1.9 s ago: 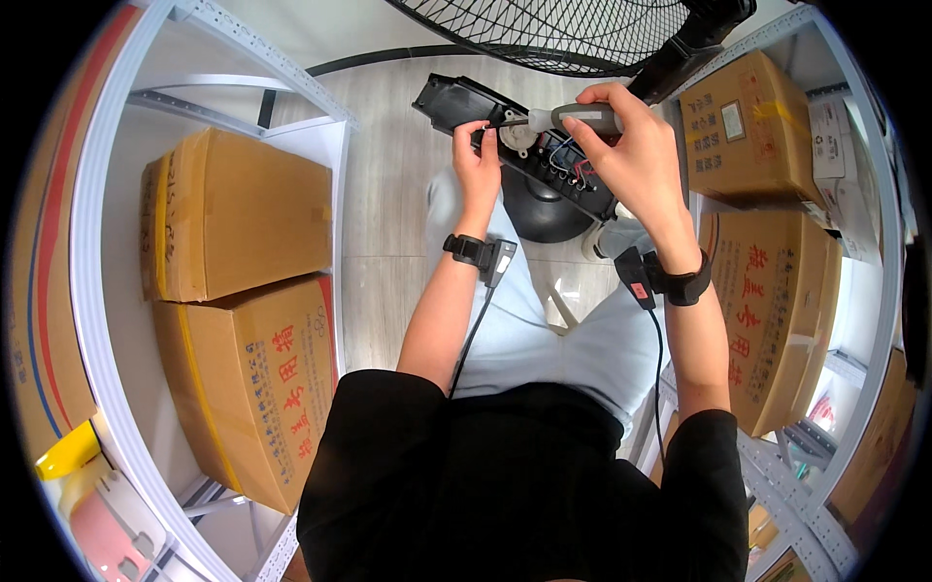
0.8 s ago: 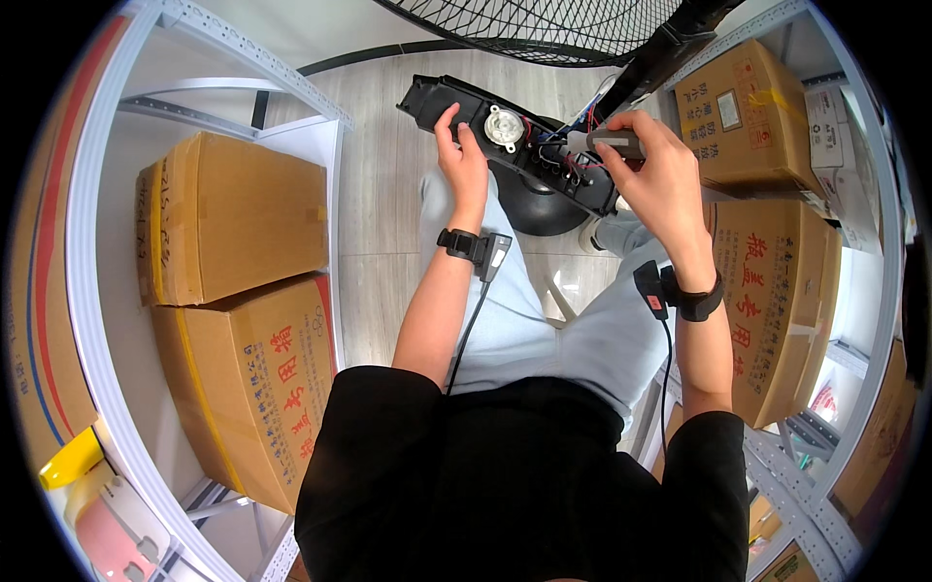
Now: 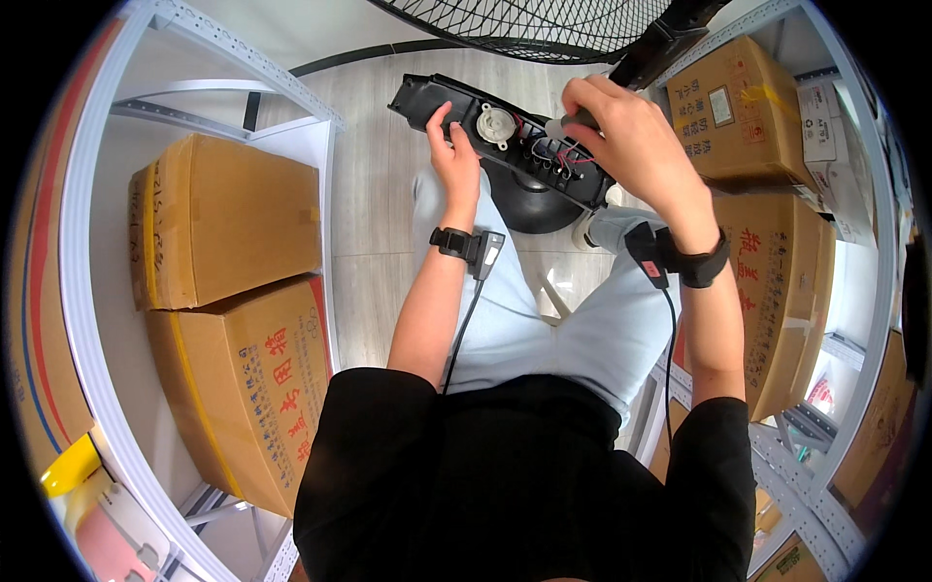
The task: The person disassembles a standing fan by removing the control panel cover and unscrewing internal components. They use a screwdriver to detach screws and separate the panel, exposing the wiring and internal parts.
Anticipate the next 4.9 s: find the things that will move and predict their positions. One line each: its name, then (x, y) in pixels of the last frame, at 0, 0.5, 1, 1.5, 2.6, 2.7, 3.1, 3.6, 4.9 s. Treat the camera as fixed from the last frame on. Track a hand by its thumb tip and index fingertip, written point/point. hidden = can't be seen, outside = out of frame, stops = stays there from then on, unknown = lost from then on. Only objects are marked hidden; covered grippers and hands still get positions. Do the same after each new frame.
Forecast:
gray-handled screwdriver: (564, 127) (565, 124) (565, 118) (571, 119) (572, 120) (570, 121) (567, 120) (563, 117) (528, 107)
left hand: (459, 125)/(450, 105) (460, 126)/(452, 105) (461, 125)/(451, 104) (462, 125)/(453, 103) (458, 124)/(451, 104) (458, 125)/(451, 104) (463, 126)/(455, 105) (463, 125)/(455, 104) (479, 123)/(466, 108)
right hand: (568, 126)/(578, 108) (559, 123)/(581, 104) (572, 112)/(584, 89) (590, 122)/(592, 97) (584, 112)/(594, 95) (585, 114)/(591, 94) (573, 112)/(576, 89) (565, 115)/(573, 89) (543, 105)/(550, 92)

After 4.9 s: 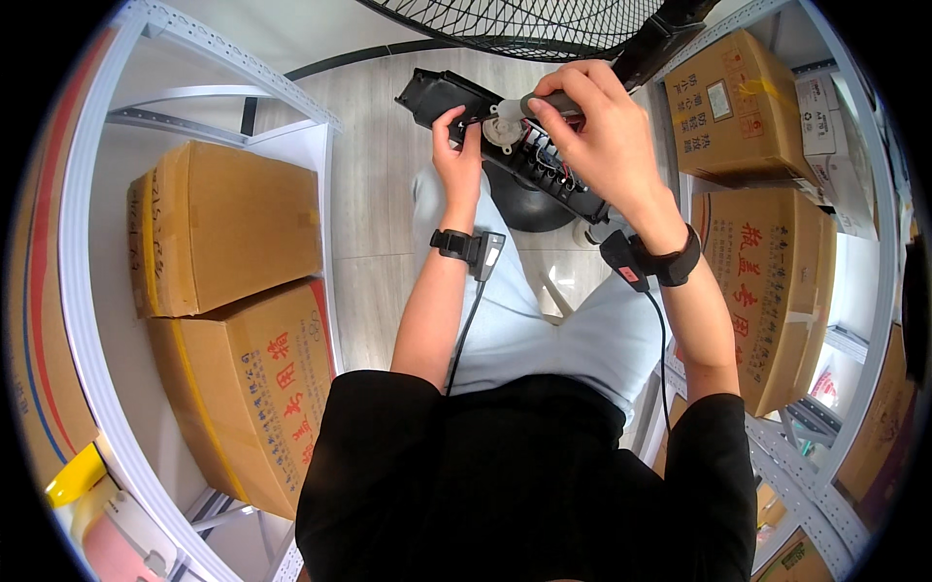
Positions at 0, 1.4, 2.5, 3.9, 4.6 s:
gray-handled screwdriver: (526, 108) (648, 179) (635, 178) stops
left hand: (476, 124)/(463, 109) (461, 122)/(444, 103) (460, 125)/(437, 100) stops
right hand: (541, 105)/(548, 92) (661, 176)/(669, 170) (643, 177)/(651, 160) (647, 173)/(657, 156) (639, 184)/(648, 156)

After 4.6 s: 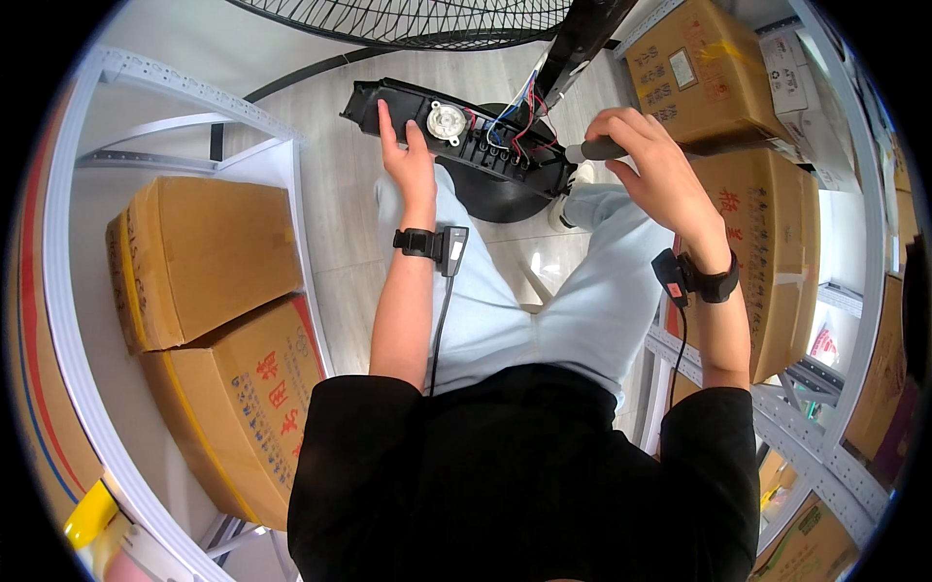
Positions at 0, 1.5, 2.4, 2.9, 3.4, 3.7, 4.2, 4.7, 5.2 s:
gray-handled screwdriver: (587, 151) (590, 151) (602, 156) (614, 149) (606, 154) (606, 154) (612, 152) (604, 156) (592, 151)
right hand: (593, 158)/(599, 128) (603, 151)/(613, 127) (618, 154)/(624, 135) (631, 145)/(640, 131) (623, 147)/(632, 133) (621, 145)/(633, 135) (626, 140)/(641, 134) (619, 151)/(628, 137) (602, 152)/(613, 132)

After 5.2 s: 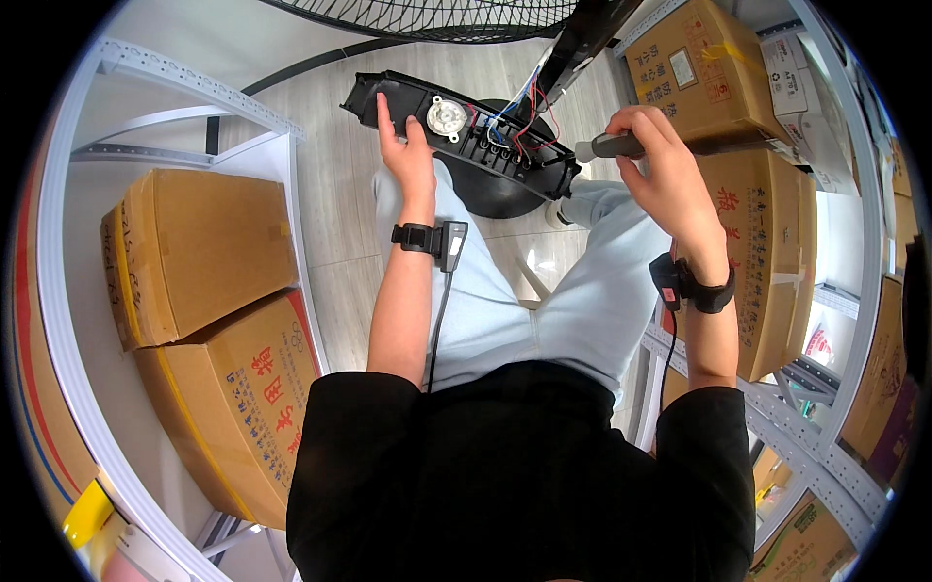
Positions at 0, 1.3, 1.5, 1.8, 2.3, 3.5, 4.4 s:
gray-handled screwdriver: (596, 148) (477, 107) (478, 101) (541, 100) (573, 166) (538, 142) (571, 126)
white round timer mechanism: (446, 116) (451, 121) (451, 120) (446, 119) (425, 119) (449, 116) (433, 120)
left hand: (415, 120)/(382, 95) (419, 116)/(413, 99) (420, 115)/(418, 99) (410, 119)/(402, 100) (398, 126)/(377, 107) (419, 119)/(403, 97) (405, 121)/(385, 100)
right hand: (606, 150)/(617, 130) (493, 110)/(509, 92) (492, 102)/(508, 84) (567, 102)/(586, 86) (594, 173)/(610, 159) (541, 158)/(545, 142) (549, 140)/(547, 125)

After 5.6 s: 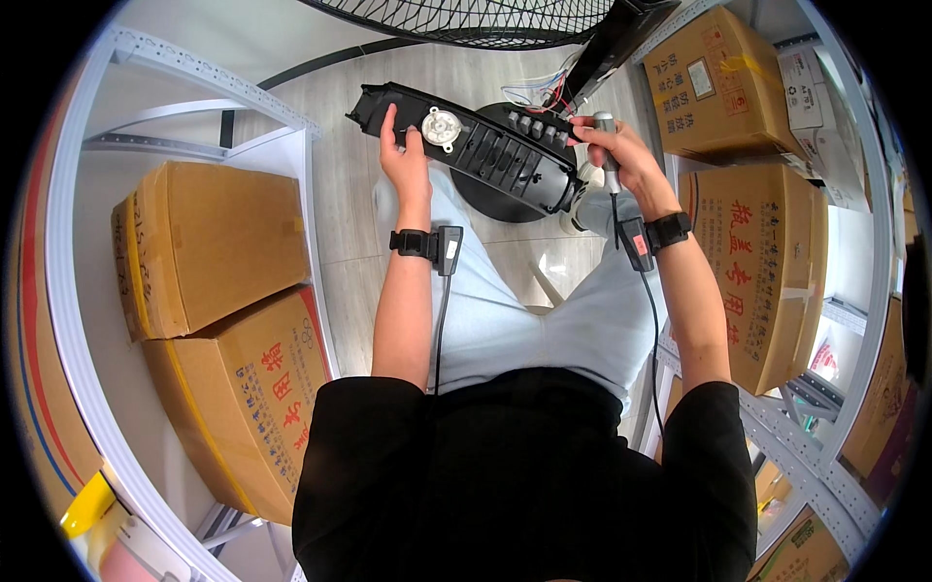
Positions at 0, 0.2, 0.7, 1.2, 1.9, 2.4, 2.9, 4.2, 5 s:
gray-handled screwdriver: (609, 167) (607, 173) (607, 178) (602, 174) (597, 159) (585, 164) (552, 168) (572, 167) (761, 271)
white round timer mechanism: (441, 128) (441, 127) (443, 127) (444, 126) (452, 126) (454, 126) (454, 125) (515, 108) (787, 238)
wired push-button switch block: (542, 125) (536, 132) (534, 139) (525, 141) (523, 138) (525, 152) (514, 160) (528, 147) (517, 144)
left hand: (414, 129)/(396, 106) (414, 130)/(397, 107) (414, 129)/(397, 106) (415, 126)/(401, 106) (423, 121)/(413, 105) (433, 122)/(415, 103) (438, 120)/(417, 100) (433, 123)/(419, 102) (427, 121)/(415, 97)
right hand: (578, 129)/(572, 125) (576, 144)/(570, 130) (573, 148)/(569, 135) (564, 146)/(563, 136) (559, 145)/(563, 134) (559, 169)/(565, 151) (543, 172)/(545, 154) (539, 110)/(510, 119) (769, 230)/(769, 224)

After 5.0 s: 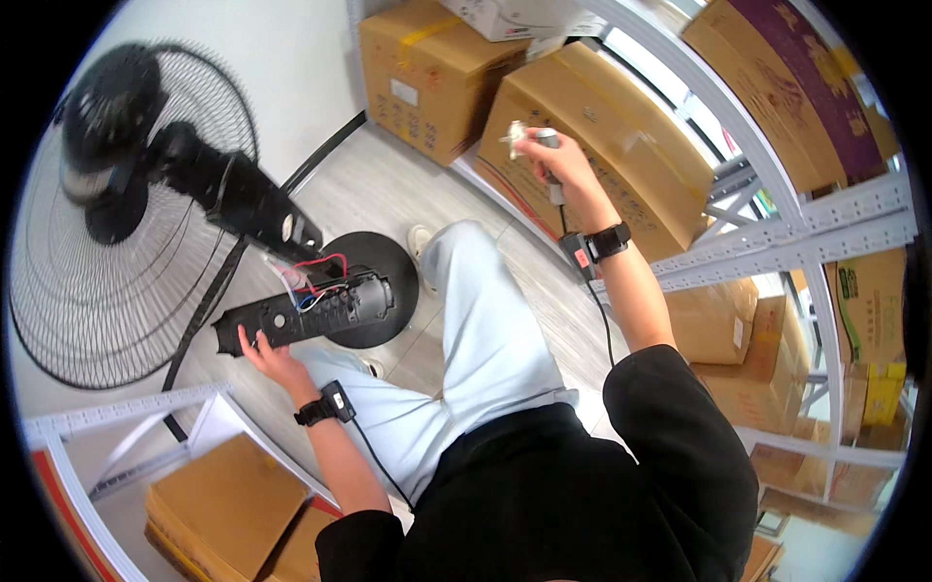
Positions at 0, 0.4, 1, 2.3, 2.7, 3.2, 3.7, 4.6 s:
gray-handled screwdriver: (553, 176) (643, 181) (594, 177) (370, 258) (366, 244) (359, 243) (373, 250) (380, 268)
black control panel cover: (301, 314) (308, 312) (308, 305) (306, 312) (314, 310) (328, 309) (340, 306) (347, 311)
white round timer mechanism: (515, 138) (635, 165) hidden (602, 169) stops
left hand: (259, 334)/(241, 324) (259, 334)/(241, 324) (266, 322)/(244, 313) (278, 318)/(257, 311) (283, 314)/(281, 300) (311, 301)/(309, 292) stops
right hand: (519, 145)/(522, 138) (627, 163)/(641, 174) (567, 153)/(572, 145) (363, 272)/(353, 257) (341, 264)/(338, 252) (328, 259)/(332, 250) (330, 251)/(332, 252) (337, 277)/(341, 280)

